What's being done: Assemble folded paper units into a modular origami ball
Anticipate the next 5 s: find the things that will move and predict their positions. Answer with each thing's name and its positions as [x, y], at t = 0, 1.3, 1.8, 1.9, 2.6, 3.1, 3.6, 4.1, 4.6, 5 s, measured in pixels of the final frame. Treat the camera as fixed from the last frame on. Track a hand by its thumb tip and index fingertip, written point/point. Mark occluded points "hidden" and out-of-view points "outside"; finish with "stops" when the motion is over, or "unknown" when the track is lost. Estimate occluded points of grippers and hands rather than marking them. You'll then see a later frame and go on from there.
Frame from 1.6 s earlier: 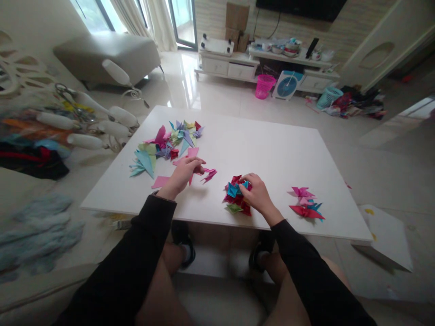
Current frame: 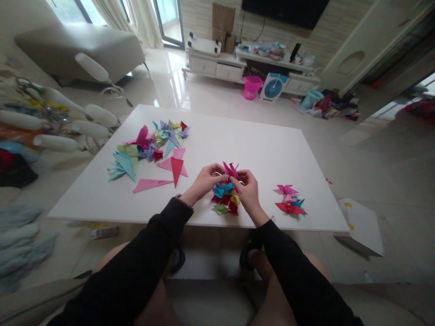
magenta paper crane: [231, 171] [223, 167] [229, 169] [230, 170] [232, 171] [230, 170] [227, 175] [233, 172] stops
left hand: [230, 177]/[224, 174] [217, 172]/[219, 167] [225, 177]/[226, 170] [227, 177]/[227, 171] [231, 174]/[229, 173] [230, 173]/[229, 174] [226, 172]/[227, 172] [229, 173]/[232, 172] [230, 176]/[230, 174] [227, 173]/[225, 171]
right hand: [230, 176]/[235, 176] [242, 177]/[241, 176] [236, 172]/[237, 172] [236, 173]/[237, 172] [238, 173]/[240, 173] [233, 175]/[238, 175] [228, 178]/[232, 179] [234, 175]/[238, 177] [232, 176]/[235, 177] [230, 179]/[238, 172]

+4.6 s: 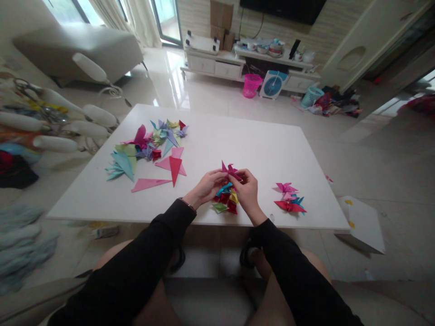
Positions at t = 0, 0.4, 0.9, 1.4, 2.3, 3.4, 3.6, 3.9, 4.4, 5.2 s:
magenta paper crane: [230, 171] [227, 171] [220, 174] [224, 174] [253, 176] [272, 190] [272, 191] [272, 190] [277, 193] [283, 194]
left hand: [228, 175]/[228, 172] [225, 171]/[223, 169] [222, 170]/[222, 170] [224, 172]/[224, 173] [222, 172]/[223, 168] [221, 173]/[222, 171] [221, 174]/[222, 173] [221, 175]/[222, 174] [221, 175]/[222, 175] [191, 168]/[192, 164]
right hand: [229, 174]/[233, 176] [227, 178]/[235, 170] [242, 172]/[241, 172] [239, 171]/[237, 173] [258, 177]/[257, 178] [281, 193]/[280, 190] [277, 193]/[279, 193] [277, 195]/[277, 194] [283, 198]/[283, 196] [247, 179]/[248, 174]

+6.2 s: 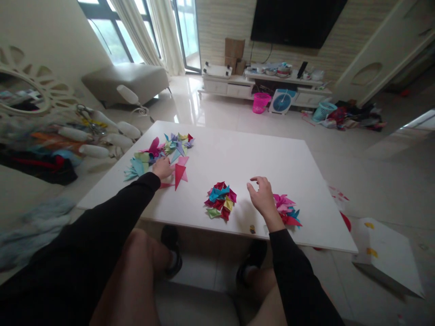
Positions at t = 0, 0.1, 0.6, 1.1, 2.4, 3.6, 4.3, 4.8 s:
red folded paper triangle: [179, 174] [179, 174] [179, 174] [179, 174] [178, 172] [241, 169] [229, 166] [228, 166]
small dark red paper flower: [174, 159] [174, 159] [225, 195] [227, 195] [211, 184] hidden hidden hidden
left hand: [175, 168]/[172, 165] [179, 166]/[179, 164] [220, 200]/[227, 202] [227, 198]/[230, 196] [187, 189]/[185, 187] [212, 189]/[223, 177] [218, 185]/[217, 183] [218, 185]/[215, 185]
right hand: [249, 184]/[250, 182] [251, 184]/[251, 182] [253, 187]/[253, 186] [252, 189]/[251, 188] [216, 186]/[216, 188] [226, 172]/[228, 174] [218, 175]/[224, 178] [218, 175]/[223, 178]

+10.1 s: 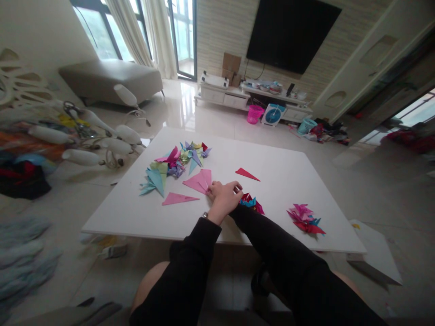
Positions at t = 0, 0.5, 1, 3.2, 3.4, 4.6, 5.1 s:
pink folded paper triangle: hidden hidden [223, 163] [246, 173] stops
pink folded paper triangle: [194, 183] [194, 183] [194, 183] [207, 162] [207, 170] [245, 171] [245, 171]
pink folded paper triangle: [177, 198] [177, 198] [177, 198] [177, 198] [177, 198] [177, 198] [186, 188]

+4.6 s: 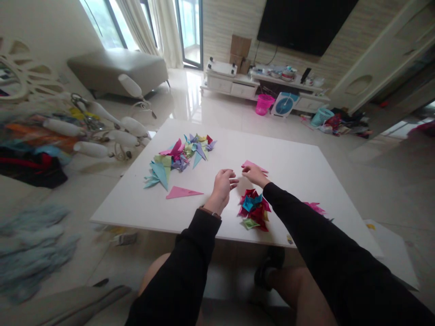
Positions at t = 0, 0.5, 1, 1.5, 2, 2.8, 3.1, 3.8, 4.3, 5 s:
pink folded paper triangle: [181, 192] [190, 182] [198, 172] [256, 163] [252, 165] stops
light blue folded paper triangle: [160, 173] [160, 173] [160, 173] [160, 173] [160, 173] [160, 173] [160, 173] [210, 170] [255, 167] [263, 177]
left hand: [233, 174]/[232, 172] [231, 174]/[230, 170] [233, 172]/[231, 169] [236, 174]/[236, 170] [238, 176]/[238, 172] [237, 171]/[236, 168] [233, 171]/[236, 169] [235, 171]/[236, 169] [257, 177]/[255, 179] [260, 174]/[251, 174]

